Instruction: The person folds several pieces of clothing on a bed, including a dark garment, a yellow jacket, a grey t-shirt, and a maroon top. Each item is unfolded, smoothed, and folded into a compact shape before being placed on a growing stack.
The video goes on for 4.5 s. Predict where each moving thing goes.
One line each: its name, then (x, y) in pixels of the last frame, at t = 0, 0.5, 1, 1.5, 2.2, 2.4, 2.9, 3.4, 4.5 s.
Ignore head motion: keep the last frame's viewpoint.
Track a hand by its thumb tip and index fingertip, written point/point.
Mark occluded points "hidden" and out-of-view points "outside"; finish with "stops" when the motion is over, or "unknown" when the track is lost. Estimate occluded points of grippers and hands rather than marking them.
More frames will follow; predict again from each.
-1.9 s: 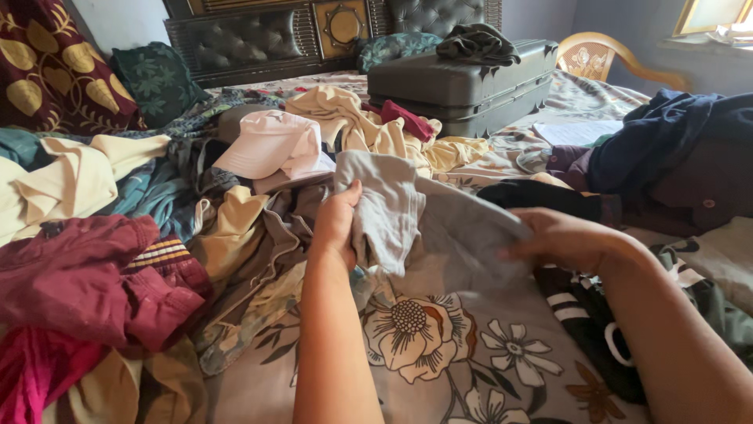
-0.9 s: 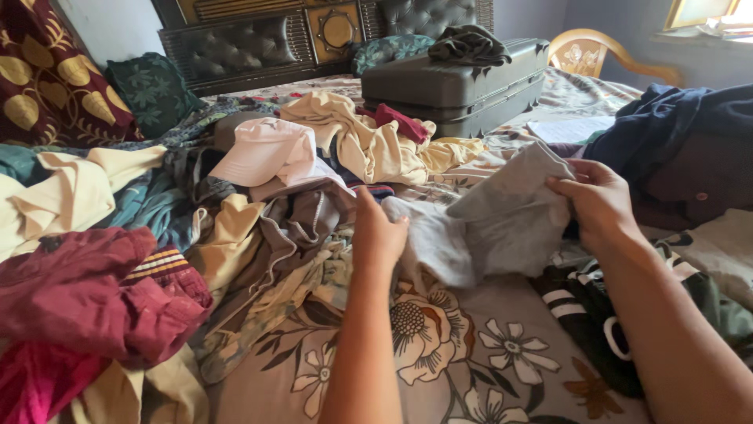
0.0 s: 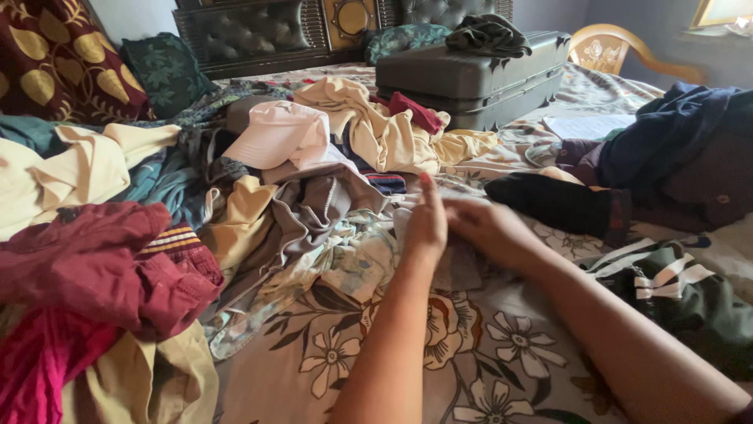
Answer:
light grey garment: (453, 250) (456, 240) (436, 239) (446, 239) (437, 240) (449, 232) (472, 192) (434, 181) (456, 234)
left hand: (434, 178)/(437, 209) (428, 227)/(436, 206) (418, 235)/(405, 230) (440, 266)/(433, 203) (483, 207)/(453, 181) (472, 227)/(434, 216) (436, 176)/(458, 178) (385, 181)/(416, 161) (426, 224)/(407, 199)
right hand: (454, 217)/(448, 202) (472, 203)/(450, 197) (444, 259)/(425, 228) (466, 277)/(442, 209) (478, 217)/(480, 220) (478, 216)/(479, 226) (521, 148)/(456, 160) (547, 142)/(490, 161) (476, 219)/(503, 194)

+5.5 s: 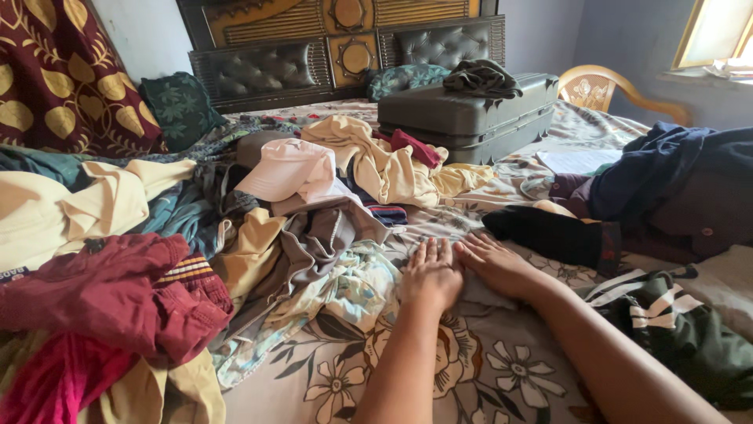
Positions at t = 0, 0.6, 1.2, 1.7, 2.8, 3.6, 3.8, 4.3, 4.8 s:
light grey garment: (465, 273) (475, 261) (463, 269) (465, 259) outside outside outside outside outside
left hand: (447, 259)/(440, 233) (423, 238)/(414, 231) (429, 244)/(422, 247) (430, 261)/(415, 238) (714, 246)/(703, 193) outside outside outside outside
right hand: (464, 260)/(453, 242) (516, 211)/(522, 231) (484, 230)/(484, 234) (494, 223)/(517, 211) outside outside outside outside outside

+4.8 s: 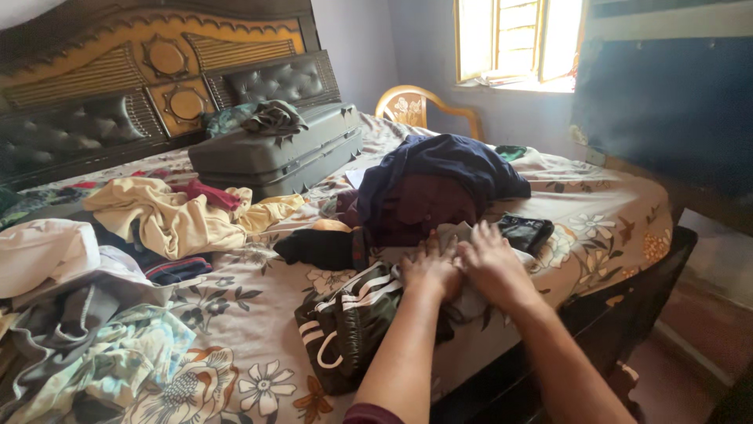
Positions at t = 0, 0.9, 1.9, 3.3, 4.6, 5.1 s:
left hand: (460, 260)/(454, 235) (463, 244)/(455, 228) (335, 256)/(359, 237) (378, 325)/(359, 284) (58, 349)/(3, 318) (18, 350)/outside
right hand: (464, 249)/(473, 231) (466, 251)/(476, 224) (429, 304)/(438, 243) (361, 317)/(360, 284) (357, 330)/(359, 290) (343, 299)/(347, 293)

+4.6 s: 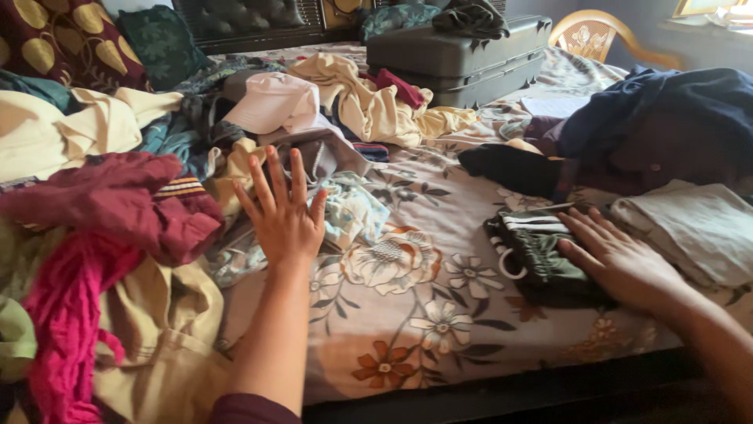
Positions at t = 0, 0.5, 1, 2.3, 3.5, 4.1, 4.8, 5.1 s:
maroon garment with striped band: (124, 206) (124, 206) (124, 206) (404, 174) (363, 153) (362, 171) (376, 151) (384, 167)
left hand: (325, 189)/(296, 152) (301, 181)/(272, 151) (281, 184)/(251, 157) (368, 156)/(350, 162) (313, 137)/(319, 140) (347, 158)/(322, 133) (304, 124)/(320, 109) (345, 149)/(347, 132)
right hand: (570, 253)/(569, 216) (543, 221)/(543, 217) (203, 191)/(177, 150) (385, 159)/(375, 163) (451, 117)/(416, 110) (391, 172)/(383, 178) (427, 116)/(423, 76) (413, 137)/(401, 89)

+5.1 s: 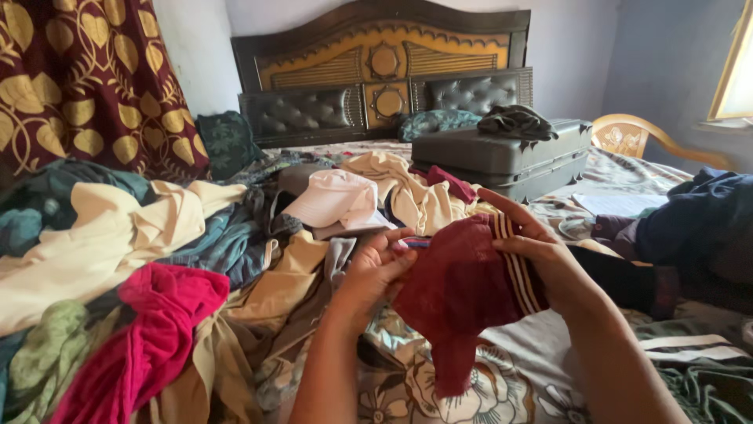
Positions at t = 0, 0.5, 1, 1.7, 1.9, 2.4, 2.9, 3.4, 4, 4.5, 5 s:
maroon garment with striped band: (465, 283) (457, 260) (443, 248) (458, 259) (457, 260) (477, 327) (475, 321) (461, 316) (465, 318) (458, 315) (457, 320)
left hand: (411, 255)/(411, 235) (416, 246)/(405, 224) (394, 248)/(388, 198) (410, 236)/(402, 239) (396, 228)/(389, 225) (421, 312)/(406, 297) (436, 282)/(445, 291) (418, 299)/(400, 285) (423, 319)/(419, 301) (398, 323)/(398, 317) (389, 341)/(411, 312)
right hand: (497, 248)/(479, 194) (525, 213)/(518, 186) (505, 242)/(511, 189) (517, 223)/(516, 204) (526, 211)/(540, 184) (509, 291)/(521, 272) (503, 298)/(525, 296) (508, 287)/(522, 285) (496, 285)/(517, 294) (498, 292)/(512, 279) (496, 299)/(511, 284)

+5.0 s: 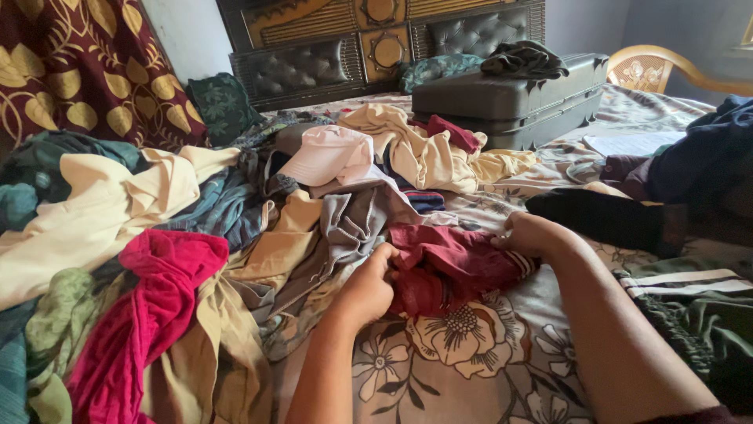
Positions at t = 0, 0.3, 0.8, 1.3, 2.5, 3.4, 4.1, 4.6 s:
left hand: (385, 288)/(405, 260) (372, 282)/(377, 257) (412, 292)/(386, 250) (399, 320)/(399, 240) (461, 287)/(448, 257) (485, 263)/(461, 238) (490, 270)/(472, 236) (467, 264)/(475, 247)
right hand: (493, 246)/(508, 231) (493, 242)/(510, 219) (416, 281)/(406, 238) (434, 325)/(409, 281) (460, 237)/(457, 229) (481, 241)/(506, 241) (478, 222)/(498, 216) (484, 196)/(483, 229)

